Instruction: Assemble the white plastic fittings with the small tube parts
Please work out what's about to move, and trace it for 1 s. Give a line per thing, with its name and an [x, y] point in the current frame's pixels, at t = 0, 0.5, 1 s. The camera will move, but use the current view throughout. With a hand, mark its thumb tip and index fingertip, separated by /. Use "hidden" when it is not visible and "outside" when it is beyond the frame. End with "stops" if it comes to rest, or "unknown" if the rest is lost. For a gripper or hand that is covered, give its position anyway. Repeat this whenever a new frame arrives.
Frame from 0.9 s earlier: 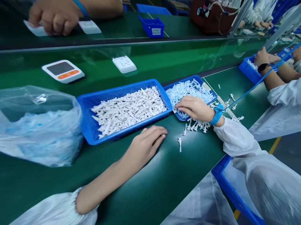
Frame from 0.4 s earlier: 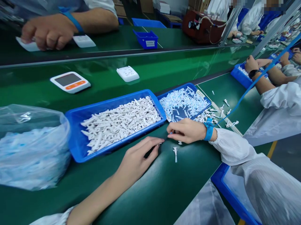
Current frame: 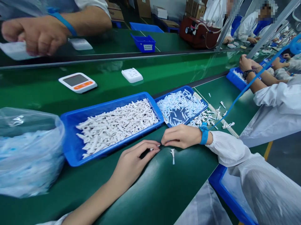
left hand: [161, 150]/[158, 152] [154, 145]/[160, 143] [161, 150]/[161, 153]
right hand: [161, 144]/[161, 148] [158, 151]/[161, 148] [161, 151]/[163, 149]

